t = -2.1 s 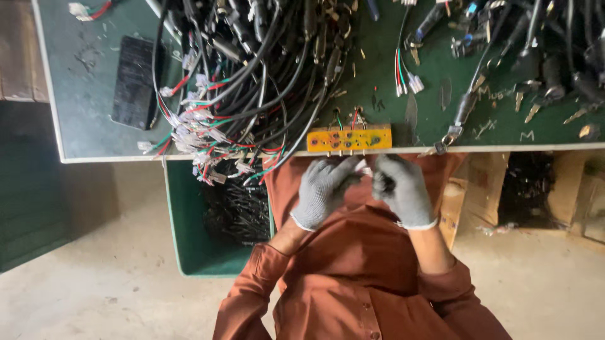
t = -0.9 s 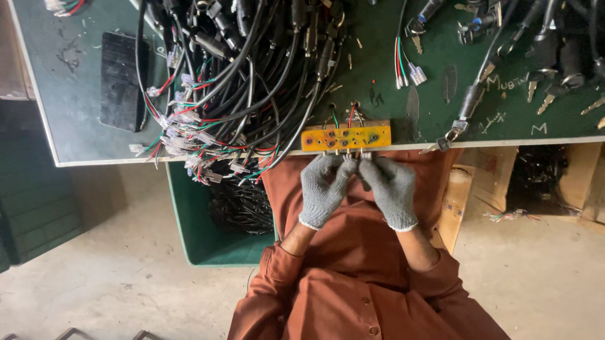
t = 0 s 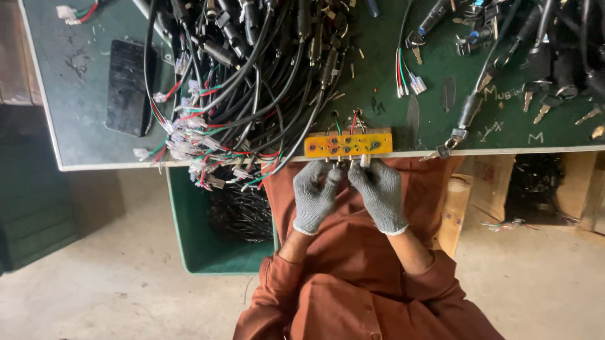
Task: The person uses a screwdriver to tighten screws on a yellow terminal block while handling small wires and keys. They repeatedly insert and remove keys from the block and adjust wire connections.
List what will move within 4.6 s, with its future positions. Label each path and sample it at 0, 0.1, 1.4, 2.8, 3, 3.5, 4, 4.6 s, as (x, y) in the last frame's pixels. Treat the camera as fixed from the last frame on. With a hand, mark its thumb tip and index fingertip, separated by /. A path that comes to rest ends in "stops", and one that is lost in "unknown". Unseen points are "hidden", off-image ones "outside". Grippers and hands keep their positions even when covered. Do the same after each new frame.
key ignition switch with black cable: (348, 172) (346, 174) (344, 175) (339, 196) (350, 193) (357, 200) (358, 220) (287, 16)
key ignition switch with black cable: (470, 110) (470, 110) (470, 110) (470, 110) (470, 110) (470, 110) (470, 110) (329, 203)
left hand: (340, 167)/(336, 172) (339, 168)/(336, 176) (331, 164)/(329, 168) (350, 190)/(345, 188) (355, 189)/(352, 184) (354, 192)/(347, 186) (324, 196)/(346, 173) (352, 204)/(345, 174)
right hand: (352, 170)/(353, 170) (350, 169)/(351, 169) (356, 166)/(355, 170) (378, 207)/(376, 201) (378, 192)/(377, 182) (371, 207)/(370, 201) (460, 203)/(447, 196) (347, 203)/(346, 200)

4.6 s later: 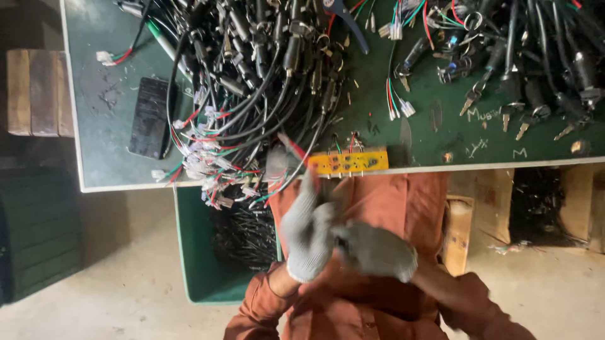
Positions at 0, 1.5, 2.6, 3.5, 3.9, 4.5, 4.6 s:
key ignition switch with black cable: (333, 222) (361, 199) (356, 198) (342, 193) (348, 194) (352, 249) (357, 226)
left hand: (356, 222)/(348, 194) (354, 186)/(351, 192) (339, 188)/(337, 190) (336, 187)/(332, 195) (346, 187)/(337, 189) (341, 182)/(332, 183) (357, 219)/(342, 204)
right hand: (351, 225)/(350, 222) (369, 184)/(368, 186) (368, 183)/(366, 186) (347, 187)/(347, 186) (344, 197)/(347, 189) (372, 246)/(370, 239) (370, 241)/(375, 239)

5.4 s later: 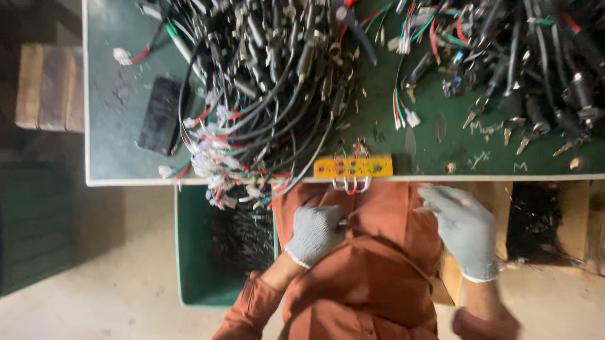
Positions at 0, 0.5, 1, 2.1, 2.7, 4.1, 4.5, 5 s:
key ignition switch with black cable: (338, 223) (350, 222) (376, 223) hidden hidden hidden hidden hidden
key ignition switch with black cable: hidden hidden hidden (364, 213) (359, 236) (368, 213) (363, 216) (361, 216)
left hand: (346, 223)/(340, 223) (358, 220)/(356, 218) (372, 250)/(376, 228) (343, 211)/(334, 178) (362, 231)/(345, 206) (358, 219)/(362, 209) (354, 201)/(353, 207) (355, 198)/(343, 211)
right hand: (422, 212)/(418, 195) (376, 221)/(376, 219) (383, 223)/(390, 228) (360, 228)/(364, 226) (347, 236)/(347, 214) (378, 203)/(372, 207) (372, 205)/(370, 213) (371, 204)/(369, 206)

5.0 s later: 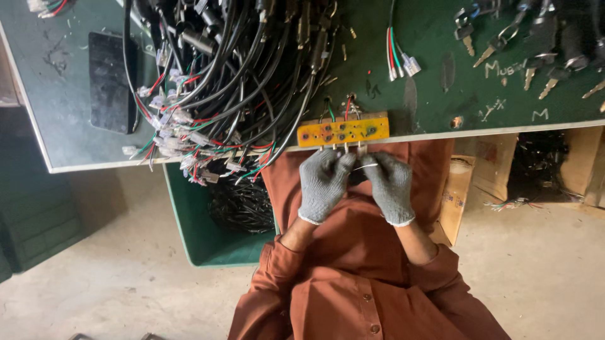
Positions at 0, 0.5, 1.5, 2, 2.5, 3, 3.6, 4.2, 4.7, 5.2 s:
key ignition switch with black cable: (357, 173) (355, 171) (348, 172) (350, 170) (352, 166) (352, 169) (350, 171) (350, 166) stops
left hand: (351, 155)/(339, 169) (343, 158)/(341, 157) (339, 150)/(340, 158) (340, 151)/(338, 154) (347, 183)/(355, 168) (339, 170)/(338, 163) (324, 163)/(321, 159) (329, 158)/(333, 158) (329, 157)/(325, 163) (329, 153)/(328, 159)
right hand: (368, 159)/(366, 161) (362, 156)/(362, 155) (349, 164)/(351, 160) (352, 160)/(350, 155) (364, 156)/(356, 156) (364, 157)/(361, 155) (360, 157)/(358, 158) (364, 144)/(355, 149) (364, 144)/(354, 153) (361, 152)/(356, 159)

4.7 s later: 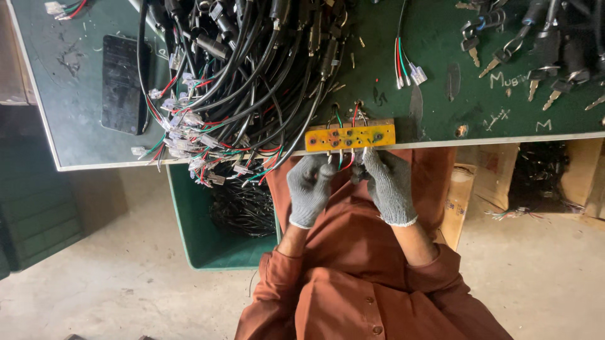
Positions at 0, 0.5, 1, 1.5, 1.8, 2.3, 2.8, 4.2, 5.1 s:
key ignition switch with black cable: (352, 172) (351, 171) (352, 164) (366, 205) (347, 195) (353, 184) (360, 195) hidden hidden
left hand: (333, 162)/(329, 168) (333, 159)/(332, 164) (343, 163)/(335, 160) (356, 200)/(346, 185) (348, 190)/(342, 189) (356, 181)/(359, 170) (364, 197)/(361, 172) (264, 77)/(249, 44) (359, 173)/(358, 166)
right hand: (368, 151)/(357, 159) (364, 159)/(359, 165) (401, 162)/(406, 152) (372, 223)/(377, 222) (371, 211)/(374, 208) (387, 190)/(384, 184) (371, 188)/(370, 191) outside (369, 171)/(366, 166)

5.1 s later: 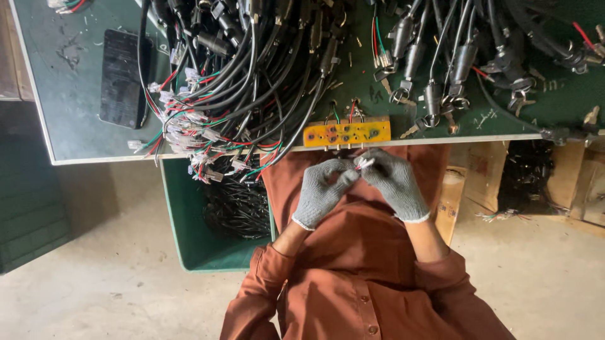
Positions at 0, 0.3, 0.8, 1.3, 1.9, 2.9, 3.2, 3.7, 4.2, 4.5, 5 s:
key ignition switch with black cable: (362, 165) (361, 171) (356, 178) (359, 174) (357, 175) (347, 167) (348, 166) (346, 163) (346, 165) (344, 167) (344, 170)
left hand: (354, 173)/(353, 166) (347, 171)/(351, 170) (347, 162)/(347, 168) (350, 161)/(348, 164) (351, 159)/(347, 162) (342, 160)/(336, 165) (339, 159)/(336, 165) (340, 154)/(337, 160) (337, 162)/(336, 159) (331, 159)/(328, 164) (332, 158)/(328, 169)
right hand: (364, 171)/(361, 166) (367, 168)/(365, 164) (362, 160)/(356, 163) (364, 157)/(364, 164) (362, 159)/(361, 158) (352, 163)/(352, 165) (351, 164)/(351, 159) (352, 159)/(351, 158) (361, 159)/(357, 158) (354, 158)/(353, 160) (353, 166)/(352, 162)

